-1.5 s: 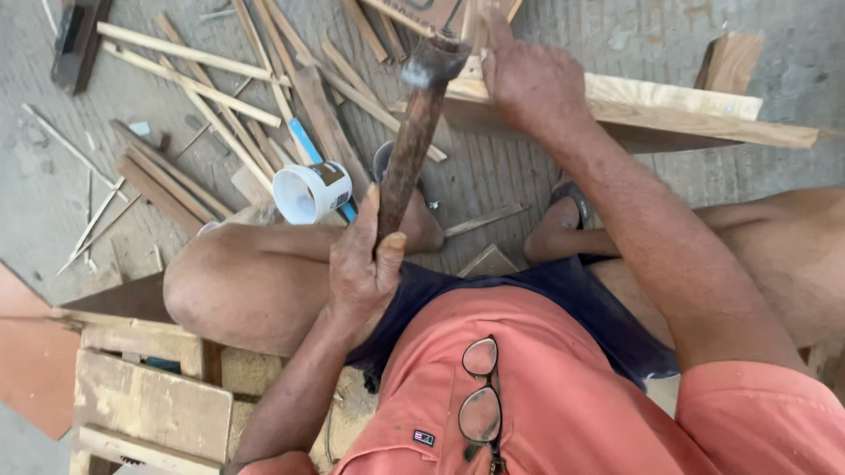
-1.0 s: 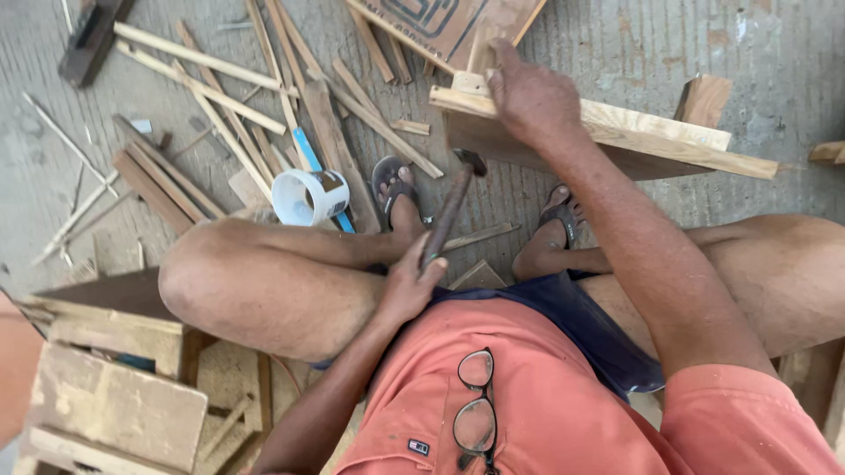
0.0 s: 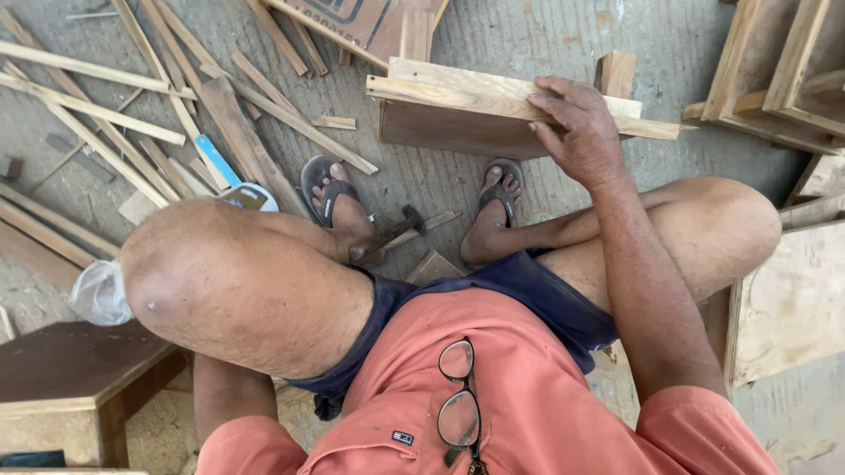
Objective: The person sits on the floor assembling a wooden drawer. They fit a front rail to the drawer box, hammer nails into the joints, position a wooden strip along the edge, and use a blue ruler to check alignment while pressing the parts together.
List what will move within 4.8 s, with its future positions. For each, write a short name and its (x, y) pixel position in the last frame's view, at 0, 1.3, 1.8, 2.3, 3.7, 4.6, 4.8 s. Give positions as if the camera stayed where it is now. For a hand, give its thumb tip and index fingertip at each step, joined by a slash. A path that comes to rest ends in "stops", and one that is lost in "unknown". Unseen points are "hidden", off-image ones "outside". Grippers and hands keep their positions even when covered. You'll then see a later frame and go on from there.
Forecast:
hammer with wooden handle: (389, 235) (389, 235) (389, 235) (389, 235) (386, 227) (434, 206) (439, 158)
left hand: (220, 254)/(209, 248) (207, 224)/(205, 225) (204, 233)/(205, 236) (121, 175)/(128, 162) (375, 232)/(371, 226) (428, 269)/(420, 210) (435, 242)/(416, 194)
right hand: (533, 130)/(534, 100) (476, 186)/(471, 174) (467, 186)/(460, 175) (439, 201)/(434, 183) (504, 101)/(504, 94) (487, 107)/(497, 83) (488, 107)/(501, 72)

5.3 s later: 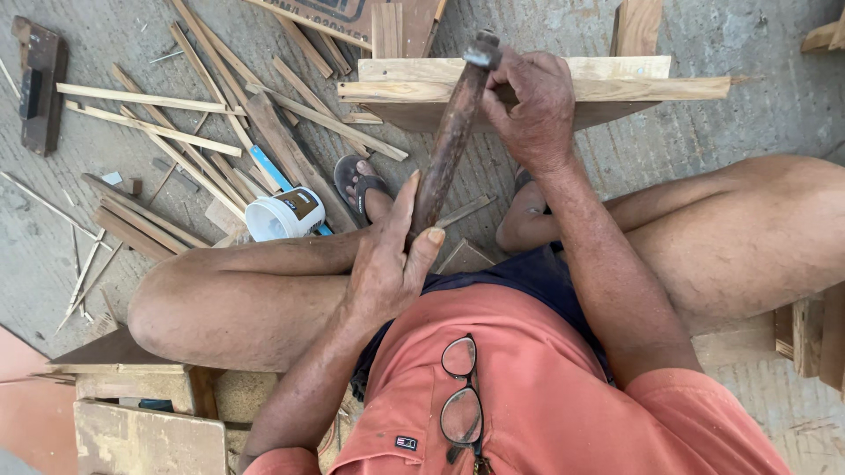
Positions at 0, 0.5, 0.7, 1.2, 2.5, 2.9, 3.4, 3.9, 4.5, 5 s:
hammer with wooden handle: (452, 135) (431, 151) (429, 151) (428, 180) (424, 143) (440, 200) (428, 246) stops
wooden drawer box with corner posts: (508, 92) (504, 93) (506, 92) (517, 94) (505, 93) (502, 91) (491, 97) (487, 88) (485, 82) (498, 95)
left hand: (438, 227)/(412, 169) (425, 222)/(402, 176) (420, 224)/(399, 180) (412, 244)/(389, 179) (401, 212)/(392, 167) (428, 234)/(422, 213) (393, 289)/(384, 254) (282, 204)/(290, 204) (290, 199)/(301, 201) (231, 241)/(246, 244)
right hand: (482, 92)/(491, 61) (511, 61)/(505, 24) (511, 36)/(514, 24) (504, 48)/(516, 6) (498, 49)/(515, 1) (486, 57)/(476, 22) (501, 61)/(486, 36) (507, 55)/(491, 37) (501, 31)/(492, 1) (571, 42)/(569, 24)

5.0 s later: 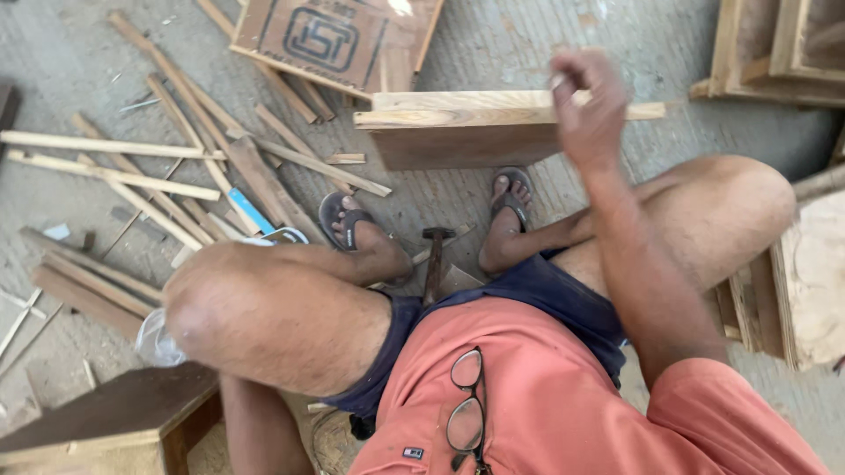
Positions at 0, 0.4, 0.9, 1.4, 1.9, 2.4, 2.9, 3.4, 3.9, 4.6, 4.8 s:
hammer with wooden handle: (434, 264) (434, 264) (428, 262) (424, 260) (471, 245) (543, 187) (575, 144) (523, 147) (507, 154) (555, 151) (572, 144)
wooden drawer box with corner posts: (482, 125) (482, 125) (482, 125) (475, 130) (474, 131) (474, 131) (470, 132) (478, 127) (466, 132) stops
left hand: (210, 286)/(225, 289) (372, 266)/(372, 271) (477, 229)/(476, 228) (425, 282)/(414, 248) (454, 283)/(447, 235) (517, 252)/(514, 200) (547, 210)/(539, 160) (507, 209)/(492, 166) (492, 211)/(479, 170) (523, 217)/(513, 170) (536, 213)/(527, 162)
right hand: (549, 82)/(547, 68) (444, 249)/(445, 226) (527, 207)/(526, 203) (584, 120)/(591, 108) (595, 119)/(599, 115) (591, 122)/(606, 95) (581, 123)/(612, 85) (591, 140)/(613, 100) (593, 138)/(601, 116) stops

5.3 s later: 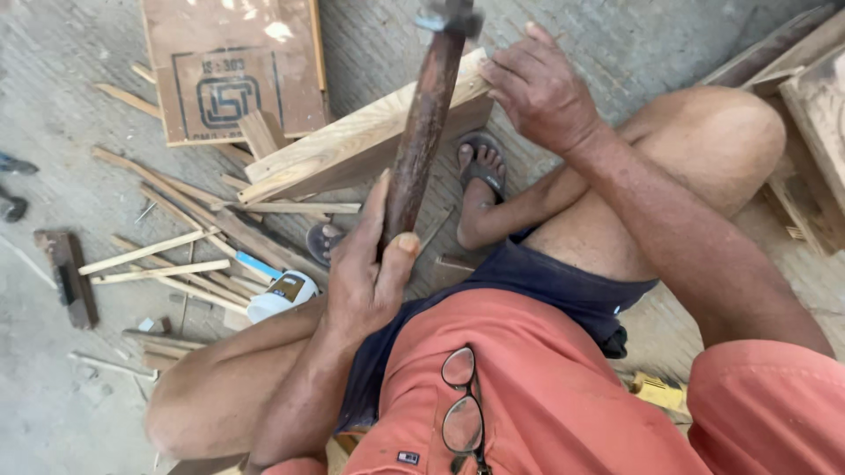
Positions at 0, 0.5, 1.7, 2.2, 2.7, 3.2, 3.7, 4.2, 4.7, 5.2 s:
hammer with wooden handle: (422, 125) (392, 189) (425, 208) (427, 233) (425, 232) (426, 233) (426, 234) (427, 231) (424, 252) (424, 252)
wooden drawer box with corner posts: (370, 145) (369, 142) (376, 128) (371, 132) (365, 132) (367, 91) (363, 88) (362, 90) (361, 90) (361, 103)
left hand: (405, 238)/(376, 180) (412, 245)/(381, 183) (419, 247)/(406, 226) (421, 259)/(422, 251) (423, 256)/(424, 249) (424, 257)/(426, 250) (423, 260)/(427, 253) (424, 260)/(426, 252) (337, 191)/(331, 189) (269, 132)/(246, 117)
right hand: (492, 92)/(487, 70) (493, 94)/(489, 71) (507, 89)/(493, 69) (411, 121)/(389, 106) (401, 123)/(371, 109) (380, 41)/(365, 35) (373, 34)/(356, 27) (374, 44)/(358, 35) (377, 50)/(363, 41) (378, 73)/(365, 60)

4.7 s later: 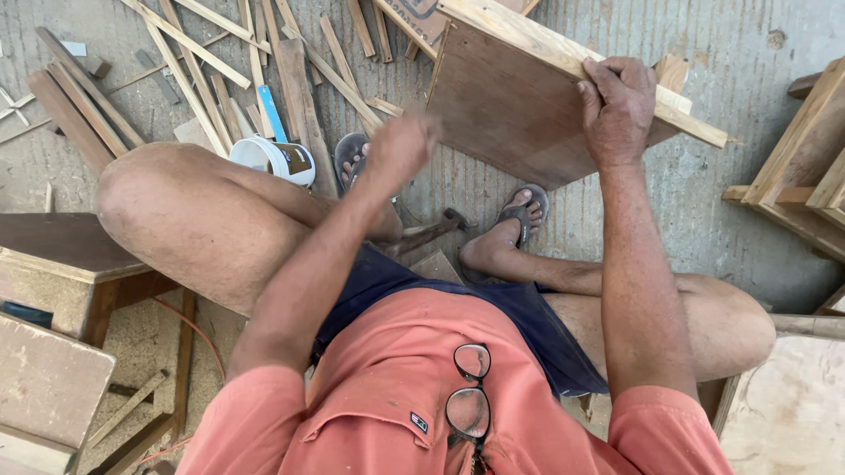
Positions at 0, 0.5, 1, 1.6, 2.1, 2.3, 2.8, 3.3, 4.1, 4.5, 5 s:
wooden drawer box with corner posts: (544, 95) (538, 103) (496, 176) (594, 89) outside outside outside outside (470, 1) (458, 9) outside
left hand: (436, 137)/(431, 131) (448, 45)/(446, 16) (416, 158)/(406, 124) (187, 115)/(149, 72) (326, 27)/(319, 21) outside (321, 5)/(332, 15) (349, 3)/(359, 9) (335, 159)/(330, 150) (282, 171)/(262, 167) unknown
right hand: (585, 85)/(588, 70) (572, 99)/(579, 83) (541, 200)/(562, 162) (663, 131)/(696, 88) outside outside (445, 46)/(459, 25) (449, 50)/(465, 44) (464, 72)/(475, 49) (448, 70)/(453, 43) (438, 65)/(444, 37)

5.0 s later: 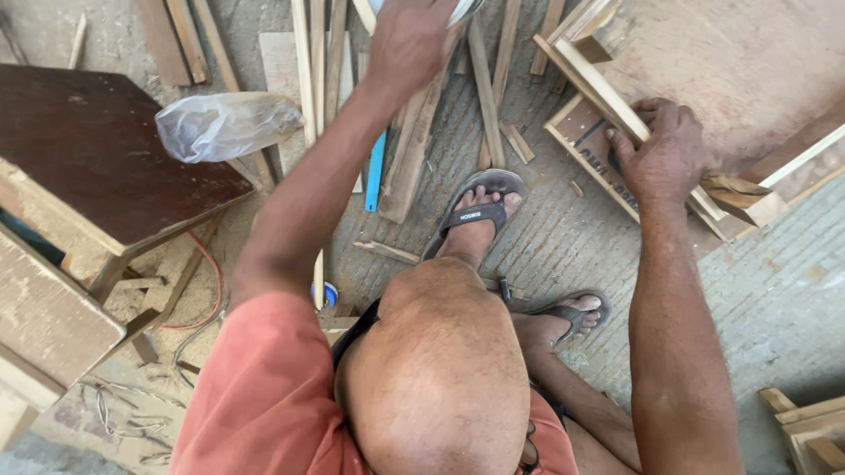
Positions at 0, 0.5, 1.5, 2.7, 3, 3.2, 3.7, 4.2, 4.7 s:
wooden drawer box with corner posts: (720, 73) (699, 89) (735, 122) (722, 150) (715, 163) (706, 172) (703, 182) (708, 165) (706, 184)
blue ruler-like saw blade: (375, 169) (376, 163) (526, 90) hidden hidden (497, 117) (504, 116) (493, 119) (514, 116)
right hand: (611, 137)/(643, 113) (612, 140)/(644, 115) (581, 157)/(619, 128) (560, 109)/(605, 102) (563, 113)/(608, 99) (562, 119)/(596, 105) (557, 123)/(590, 114) (571, 118)/(613, 101) (568, 122)/(603, 119)

